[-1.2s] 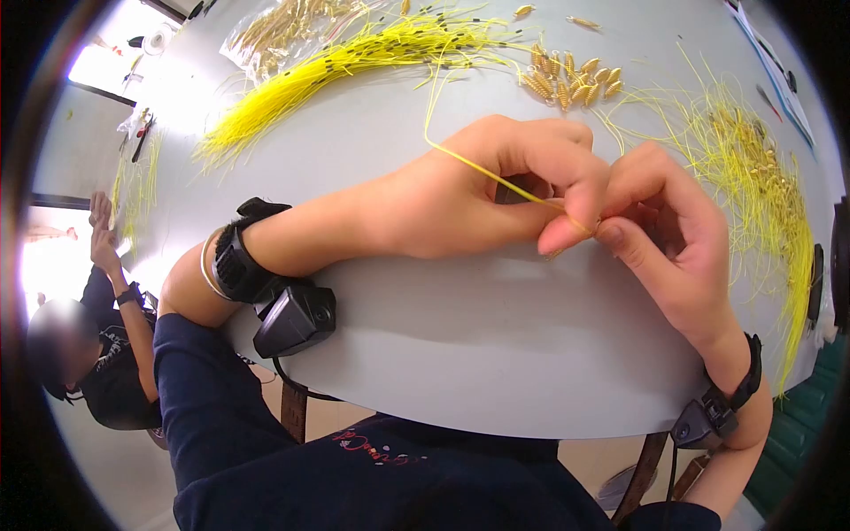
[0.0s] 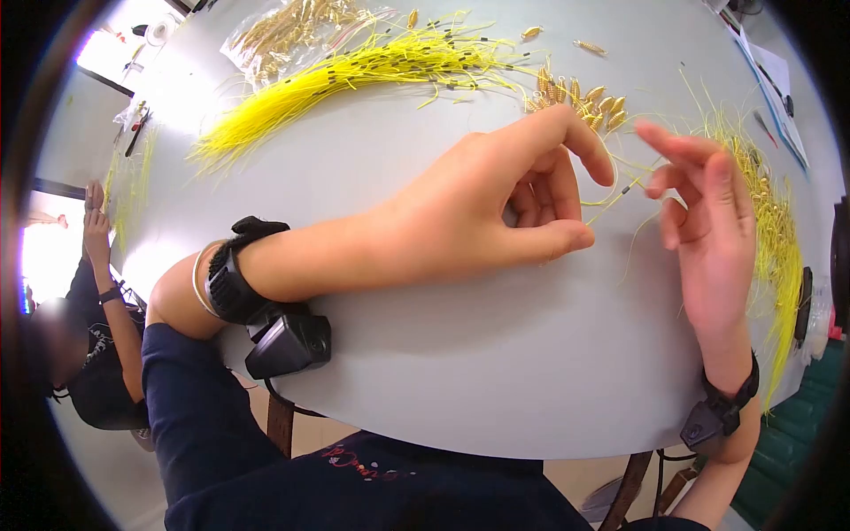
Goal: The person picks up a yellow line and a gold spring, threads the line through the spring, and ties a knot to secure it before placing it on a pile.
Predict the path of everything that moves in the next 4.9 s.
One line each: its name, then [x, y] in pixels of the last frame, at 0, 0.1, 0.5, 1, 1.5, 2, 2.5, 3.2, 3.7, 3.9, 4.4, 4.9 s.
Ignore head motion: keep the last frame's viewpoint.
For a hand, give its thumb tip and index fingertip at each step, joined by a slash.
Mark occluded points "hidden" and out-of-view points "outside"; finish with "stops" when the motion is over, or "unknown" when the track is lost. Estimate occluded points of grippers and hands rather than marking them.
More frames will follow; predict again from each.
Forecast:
yellow line with black bead: [614, 198] [607, 201] [632, 212] [638, 220] [608, 204] [597, 238] [629, 199] [621, 234] [635, 230] [631, 229] [607, 238] [639, 181]
gold spring: hidden hidden hidden [581, 246] [567, 230] [552, 213] [535, 195] [585, 234] [615, 232] [615, 231] [613, 215] [613, 188]
left hand: [577, 238]/[590, 178] [576, 241]/[590, 186] [568, 237]/[570, 225] [569, 270]/[575, 233] [567, 231]/[575, 190] [565, 243]/[577, 231] [566, 209]/[558, 197] [589, 252]/[601, 199] [586, 245]/[601, 226] [592, 246]/[600, 227] [591, 231]/[596, 211] [598, 211]/[590, 193]
right hand: [724, 143]/[672, 126] [673, 163]/[632, 169] [665, 177]/[664, 191] [680, 180]/[674, 200] [649, 201]/[647, 204] [602, 258]/[621, 244] [664, 214]/[693, 228] [622, 242]/[630, 228] [635, 231]/[647, 224] [648, 234]/[650, 223] [613, 255]/[615, 253] [625, 249]/[625, 241]

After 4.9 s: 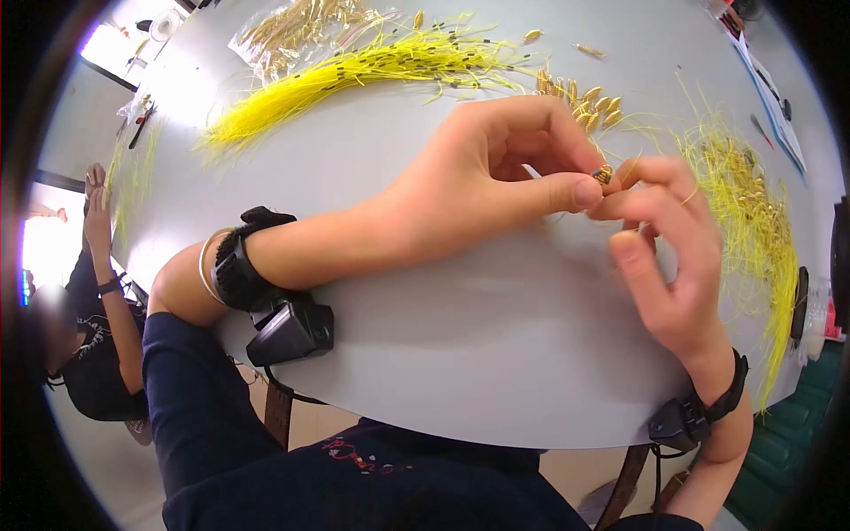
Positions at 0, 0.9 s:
yellow line with black bead: [627, 170] [642, 193]
gold spring: [602, 175] [717, 147]
left hand: [588, 196]/[580, 180] [584, 238]/[576, 232]
right hand: [616, 235]/[615, 226] [726, 152]/[732, 153]

